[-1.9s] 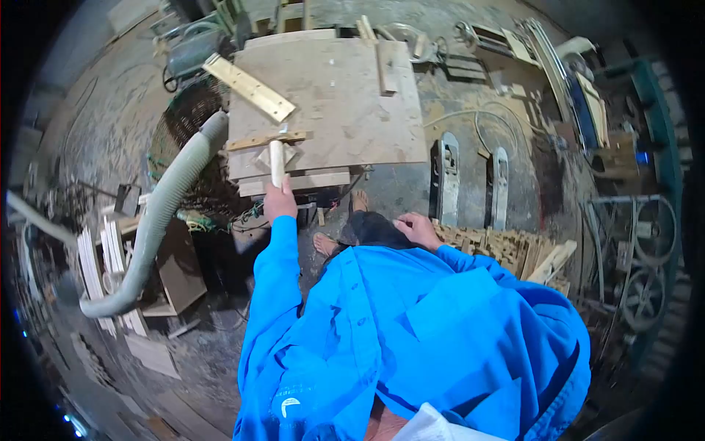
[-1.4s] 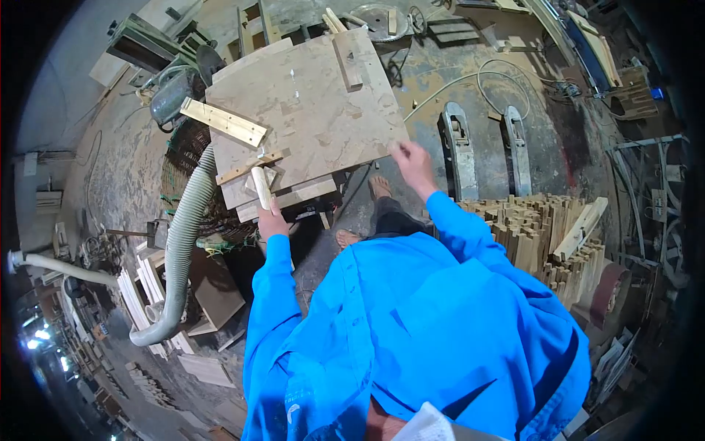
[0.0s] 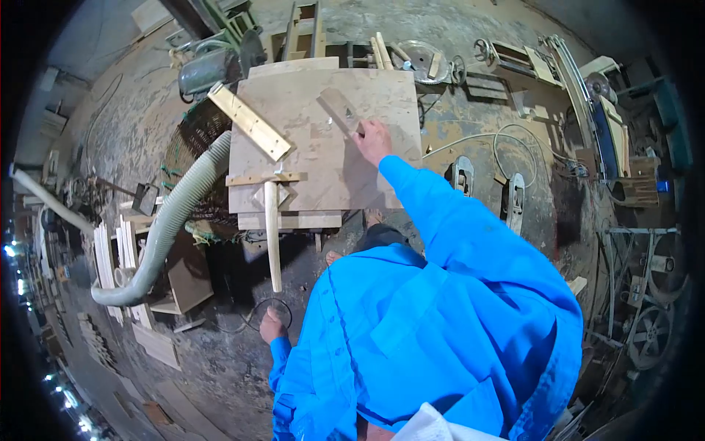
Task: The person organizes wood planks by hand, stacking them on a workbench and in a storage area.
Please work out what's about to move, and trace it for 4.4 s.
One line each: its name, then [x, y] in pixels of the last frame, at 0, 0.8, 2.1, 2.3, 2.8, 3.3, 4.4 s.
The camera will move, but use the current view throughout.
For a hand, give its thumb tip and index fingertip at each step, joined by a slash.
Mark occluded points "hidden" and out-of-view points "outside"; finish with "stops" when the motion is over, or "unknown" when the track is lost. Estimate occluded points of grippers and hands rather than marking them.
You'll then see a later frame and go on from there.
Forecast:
brown wooden plank: [342, 114] [272, 113] [257, 84] [257, 77] [260, 74] [263, 97] [256, 75]
pale wooden handle of sliding jig: [272, 220] [279, 206] [281, 185] [279, 176] [275, 173] [278, 192] [277, 175]
left hand: [273, 309]/[267, 306] [275, 216]/[268, 227] [276, 186]/[269, 200] [276, 174]/[268, 190] [275, 172]/[267, 187] [276, 197]/[268, 211] [276, 172]/[268, 188]
right hand: [354, 135]/[361, 124] [278, 121]/[282, 116] [259, 89]/[262, 84] [260, 81]/[263, 77] [264, 80]/[266, 72] [266, 102]/[269, 97] [255, 76]/[259, 74]

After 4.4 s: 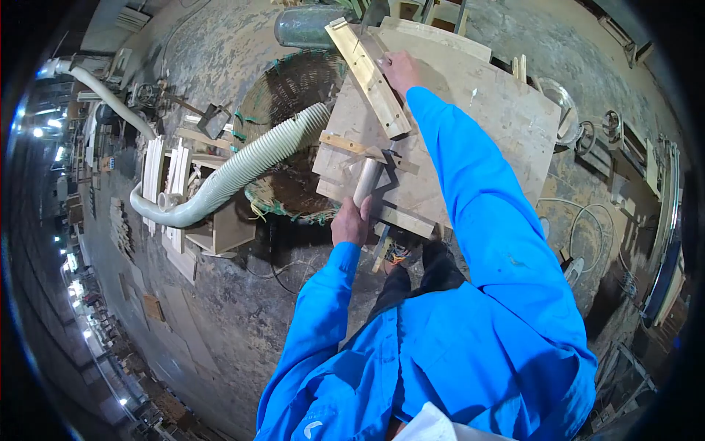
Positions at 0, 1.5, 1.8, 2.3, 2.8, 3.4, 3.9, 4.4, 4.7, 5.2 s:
brown wooden plank: [379, 56] [363, 76] [366, 65] [376, 44] [437, 88] [384, 96] [357, 80] [360, 67] [364, 55] [373, 41]
pale wooden handle of sliding jig: [366, 183] [356, 220] [359, 208] [369, 178] [363, 192] [354, 220] [354, 225] [357, 215] [362, 200] [370, 176]
left hand: [369, 198]/[354, 209] [356, 236]/[343, 241] [360, 224]/[346, 231] [370, 195]/[355, 204] [364, 209]/[351, 215] [355, 236]/[342, 242] [355, 241]/[342, 248] [357, 232]/[345, 238] [362, 216]/[350, 222] [370, 193]/[356, 201]
right hand: [379, 62]/[383, 60] [364, 82]/[367, 79] [368, 73]/[372, 70] [377, 48]/[381, 48] [451, 76]/[453, 71] [383, 105]/[389, 99] [360, 81]/[362, 78] [361, 70]/[365, 66] [365, 57]/[370, 54] [373, 42]/[376, 43]

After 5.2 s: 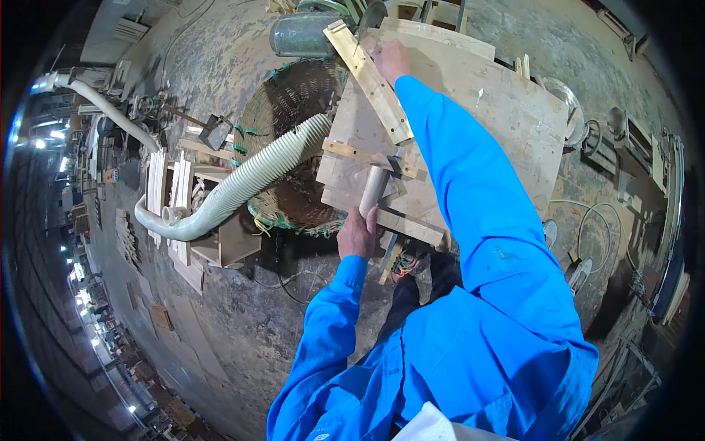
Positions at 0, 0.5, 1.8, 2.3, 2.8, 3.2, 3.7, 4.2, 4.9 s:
brown wooden plank: [371, 47] [370, 69] [357, 67] [372, 48] [418, 110] hidden hidden hidden hidden
pale wooden handle of sliding jig: [373, 191] [365, 215] [363, 225] [373, 195] [364, 209] [349, 238] [342, 261] [349, 254] [351, 257]
left hand: [374, 209]/[360, 216] [368, 232]/[354, 238] [365, 242]/[351, 248] [372, 213]/[359, 221] [368, 225]/[355, 232] [356, 247]/[347, 251] [351, 269]/[342, 268] stops
right hand: [372, 49]/[375, 50] [372, 79]/[379, 69] [359, 70]/[363, 68] [366, 47]/[371, 46] [426, 104]/[429, 97] [333, 131]/[331, 111] [348, 274]/[345, 262] [420, 338]/[426, 325] [485, 341]/[488, 334]

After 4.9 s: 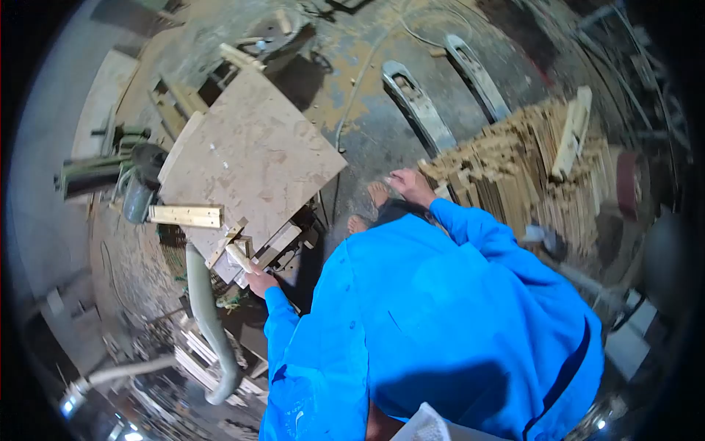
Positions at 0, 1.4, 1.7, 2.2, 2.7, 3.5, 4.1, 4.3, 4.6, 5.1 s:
small bunch of pale wooden slats: hidden [460, 228] [460, 228] [459, 227] [462, 224] [456, 217] [452, 214] [449, 210] [448, 207] [441, 217]
left hand: [250, 261]/[255, 272] [322, 243]/[304, 232] [409, 245]/[400, 231] [444, 245]/[435, 236] [460, 222]/[457, 226] [453, 221]/[450, 225] [448, 222]/[445, 225] [446, 222]/[443, 225] [448, 221]/[444, 228] [444, 236]/[440, 231]
right hand: [387, 181]/[392, 175] [475, 269]/[472, 273] [458, 265]/[470, 257] [456, 247]/[465, 241] [478, 241]/[483, 239] [467, 236]/[475, 232] [458, 238]/[476, 230] [453, 243]/[473, 230] [449, 237]/[466, 223] [446, 245]/[452, 232]

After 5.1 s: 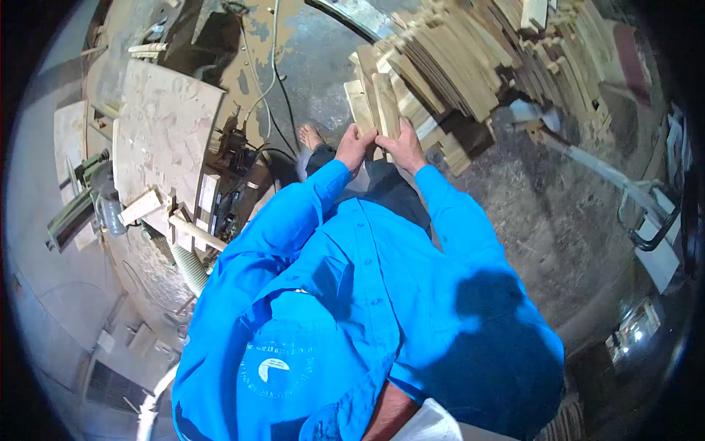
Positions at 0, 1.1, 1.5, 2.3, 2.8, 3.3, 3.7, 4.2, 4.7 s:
small bunch of pale wooden slats: [360, 106] [145, 149] [140, 153] [133, 133] stops
narrow bunch of wooden slats: [381, 97] [160, 97] [153, 110] [143, 113] stops
large bundle of curved wooden slats: [441, 73] [441, 73] [441, 73] [441, 73] [441, 73] [446, 72] [446, 74] [447, 78] [424, 79]
left hand: [373, 128]/[371, 123] [149, 158]/[155, 162] [155, 158]/[144, 166] [218, 123]/[205, 110] [407, 17]/[394, 13] [437, 24]/[429, 28] [433, 32]/[428, 34] [430, 31]/[429, 40] [381, 39]/[390, 40]
right hand: [376, 138]/[387, 121] [159, 116]/[163, 98] [164, 139]/[154, 110] [327, 139]/[338, 121] [517, 123]/[497, 116] [495, 93]/[478, 93] [493, 97]/[479, 92] [497, 99]/[486, 94] [474, 102]/[461, 101]

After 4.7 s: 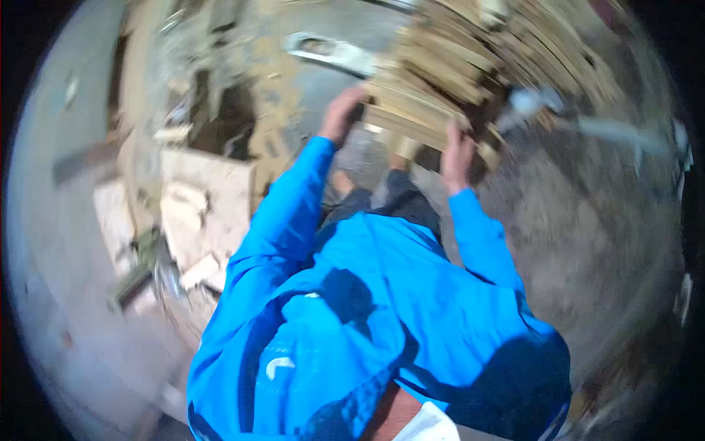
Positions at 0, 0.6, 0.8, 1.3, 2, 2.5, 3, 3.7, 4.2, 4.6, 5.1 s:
large bundle of curved wooden slats: [410, 115] [236, 176] [212, 193] [201, 195] [192, 201] [191, 192] stops
left hand: [358, 96]/[368, 92] [195, 213]/[200, 199] [177, 221]/[183, 210] [159, 223]/[165, 219] [181, 234]/[178, 244] [181, 234]/[173, 243] [188, 224]/[173, 236] [185, 235]/[179, 245] [192, 238]/[194, 241] [184, 242]/[190, 243] [179, 220]/[176, 221]
right hand: [454, 122]/[446, 124] [229, 171]/[241, 149] [198, 198]/[208, 172] [203, 216]/[191, 186] [192, 208]/[182, 181] [184, 193]/[176, 163] [190, 189]/[177, 161] [185, 197]/[174, 171] [225, 211]/[217, 184] [233, 214]/[228, 188] [263, 204]/[269, 177]

